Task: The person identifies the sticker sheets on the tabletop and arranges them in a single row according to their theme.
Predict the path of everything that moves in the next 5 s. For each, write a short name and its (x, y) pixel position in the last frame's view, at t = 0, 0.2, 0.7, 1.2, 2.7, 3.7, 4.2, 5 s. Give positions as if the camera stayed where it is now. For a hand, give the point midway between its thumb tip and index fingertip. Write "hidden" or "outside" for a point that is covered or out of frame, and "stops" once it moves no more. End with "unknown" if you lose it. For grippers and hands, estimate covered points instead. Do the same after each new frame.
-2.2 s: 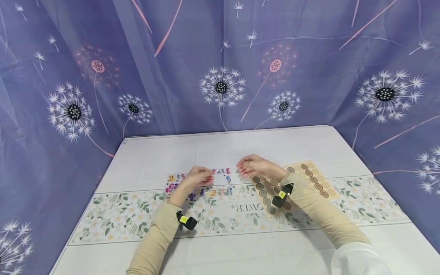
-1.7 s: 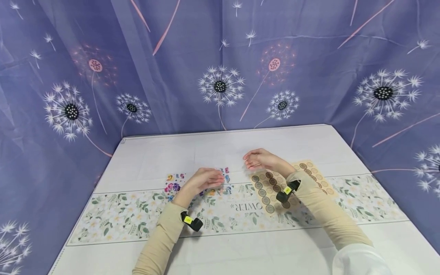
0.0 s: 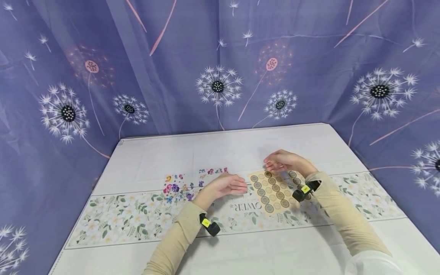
tan sheet of round stickers: (272, 191) (272, 191) (272, 191) (272, 191) (273, 190) (274, 187) (270, 185) (264, 181)
right hand: (269, 161) (272, 163) (279, 168) (284, 169) (284, 170) (284, 173) (281, 172) (273, 169)

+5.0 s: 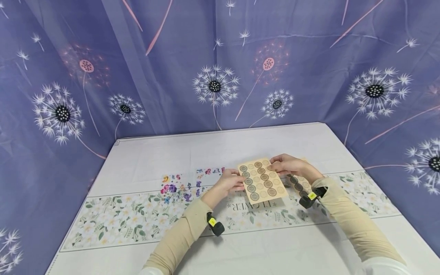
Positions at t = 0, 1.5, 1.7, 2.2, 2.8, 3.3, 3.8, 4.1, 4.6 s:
tan sheet of round stickers: (261, 180) (254, 177) (253, 177) (249, 176) (246, 176) stops
left hand: (247, 176) (239, 172) (238, 171) (234, 168) (231, 168) (229, 169) stops
right hand: (270, 168) (266, 165) (266, 163) (264, 161) (260, 162) stops

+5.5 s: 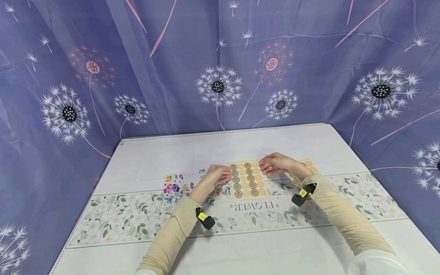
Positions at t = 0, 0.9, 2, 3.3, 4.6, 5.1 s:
left hand: (233, 169) (240, 170) (253, 172) (270, 178) (283, 179) (286, 179)
right hand: (263, 162) (272, 155) (285, 155) (299, 157) (312, 160) (315, 164)

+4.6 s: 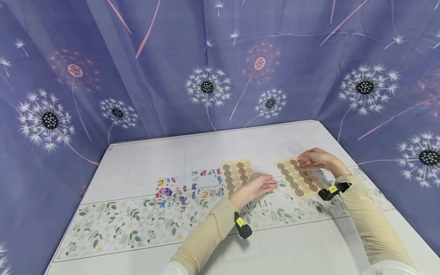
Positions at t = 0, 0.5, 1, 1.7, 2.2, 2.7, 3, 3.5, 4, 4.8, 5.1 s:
tan sheet of round stickers: (300, 176) (300, 176) (300, 176) (300, 176) (298, 178) (297, 179) (297, 179) (298, 177) (297, 176) (291, 173) (290, 173)
left hand: (275, 178) (278, 177) (280, 177) (279, 174) (282, 175) (279, 174) (281, 175) (280, 173) (280, 171) (276, 169) (275, 170)
right hand: (303, 157) (305, 160) (303, 163) (309, 160) (308, 162) (307, 163) (307, 164) (310, 166) (307, 165) (301, 163) (300, 162)

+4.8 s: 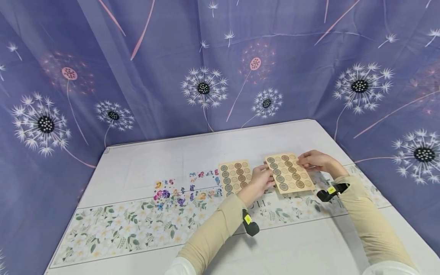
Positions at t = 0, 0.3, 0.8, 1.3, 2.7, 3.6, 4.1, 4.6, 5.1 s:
tan sheet of round stickers: (289, 173) (287, 173) (287, 172) (284, 172) (276, 171) (273, 170) (271, 172) stops
left hand: (274, 169) (273, 170) (272, 172) (269, 171) (262, 169) (260, 169) (258, 170) (257, 170) (254, 169)
right hand: (299, 162) (297, 162) (295, 161) (293, 159) (288, 157) (286, 156) (283, 159) stops

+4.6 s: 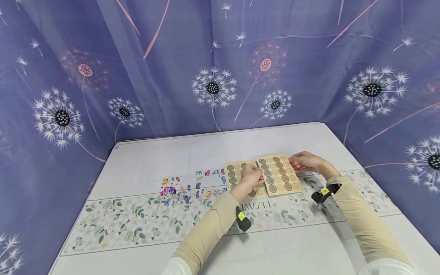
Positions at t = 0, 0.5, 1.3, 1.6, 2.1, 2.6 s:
right hand: (291, 161) (289, 161) (289, 161) (289, 160) (289, 158) (288, 151)

